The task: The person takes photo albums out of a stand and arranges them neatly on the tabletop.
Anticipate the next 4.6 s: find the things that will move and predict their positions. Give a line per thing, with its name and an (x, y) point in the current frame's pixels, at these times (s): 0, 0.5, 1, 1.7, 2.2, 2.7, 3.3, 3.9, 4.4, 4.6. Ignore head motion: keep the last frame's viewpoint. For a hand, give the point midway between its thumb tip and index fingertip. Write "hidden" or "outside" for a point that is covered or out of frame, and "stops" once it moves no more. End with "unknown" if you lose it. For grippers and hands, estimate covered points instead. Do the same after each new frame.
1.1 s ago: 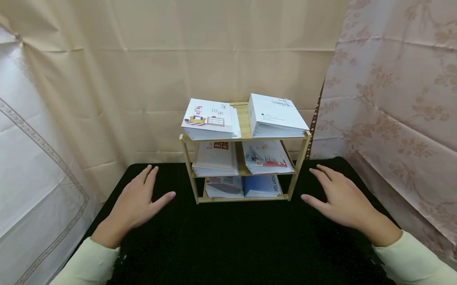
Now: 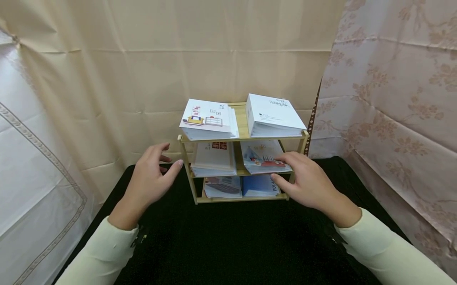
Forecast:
white photo album with yellow armchair illustration: (208, 118) (208, 118) (208, 118) (208, 118) (208, 118) (208, 118) (209, 119) (212, 122) (213, 128) (213, 130)
left hand: (177, 151) (179, 145) (182, 137) (188, 132) (192, 132) (194, 132) (195, 134) (194, 136) (187, 137) (185, 141)
right hand: (273, 168) (260, 161) (249, 151) (236, 140) (230, 140) (229, 141) (231, 141) (237, 140) (240, 140) (242, 143)

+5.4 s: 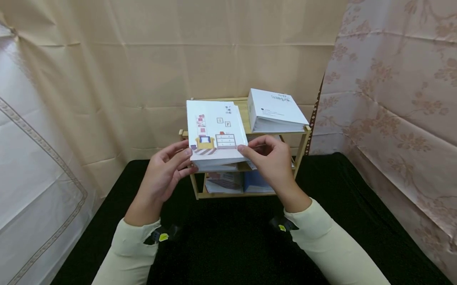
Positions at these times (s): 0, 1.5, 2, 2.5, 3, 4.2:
white photo album with yellow armchair illustration: (216, 131) (212, 155) (201, 160) (179, 160) (155, 159) (155, 168)
left hand: (190, 144) (191, 172) (180, 176) (159, 177) (137, 179) (134, 182)
right hand: (245, 146) (238, 164) (228, 167) (209, 166) (190, 167) (179, 181)

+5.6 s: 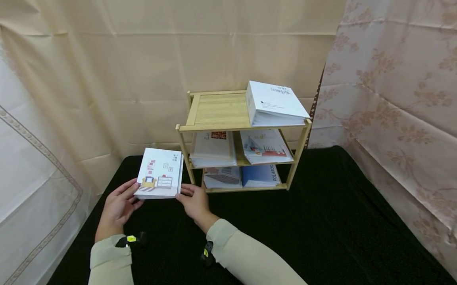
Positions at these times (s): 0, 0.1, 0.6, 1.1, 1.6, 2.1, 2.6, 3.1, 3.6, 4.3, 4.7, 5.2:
white photo album with yellow armchair illustration: (159, 173) (159, 174) (160, 177) (161, 179) (161, 179) (159, 180) stops
left hand: (139, 180) (139, 180) (141, 182) (141, 183) (139, 184) (138, 184) (137, 186) (136, 186) (136, 186) (135, 185) (128, 182) (129, 179)

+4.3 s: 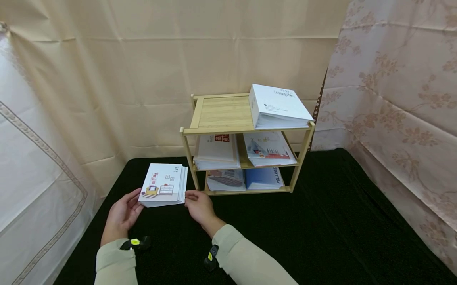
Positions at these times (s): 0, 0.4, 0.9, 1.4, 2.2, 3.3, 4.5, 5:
left hand: (139, 187) (133, 184) (134, 181) (135, 177) (138, 167) (149, 159) (207, 145) (237, 140)
right hand: (185, 196) (186, 196) (188, 196) (192, 192) (190, 188) (222, 169) (256, 144) (280, 133)

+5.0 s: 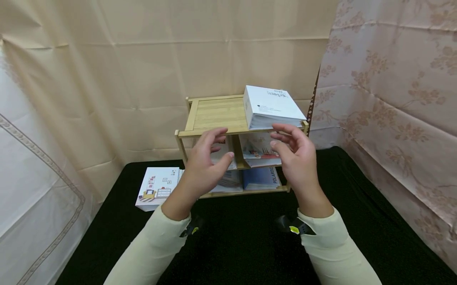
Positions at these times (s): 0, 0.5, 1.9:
left hand: (231, 141) (241, 135) (258, 128)
right hand: (273, 133) (297, 124) (295, 119)

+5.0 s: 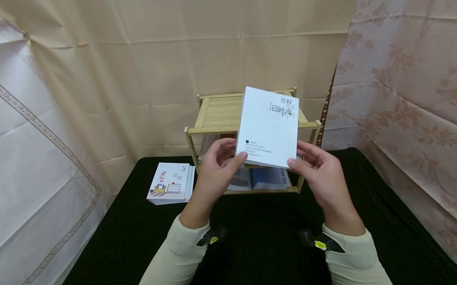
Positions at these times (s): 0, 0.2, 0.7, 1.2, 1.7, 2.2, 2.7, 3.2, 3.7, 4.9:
white photo album with black Chinese lettering: (268, 127) (264, 128) (253, 135) (241, 141) (227, 152) (214, 162) (205, 181) (196, 203) (187, 215) (166, 227)
left hand: (242, 147) (238, 148) (229, 155) (216, 162) (205, 172) (192, 182) (183, 192) (173, 204) (166, 217) (147, 229)
right hand: (293, 150) (288, 153) (276, 157) (265, 162) (254, 170) (241, 179) (229, 192) (220, 210) (208, 222) (186, 233)

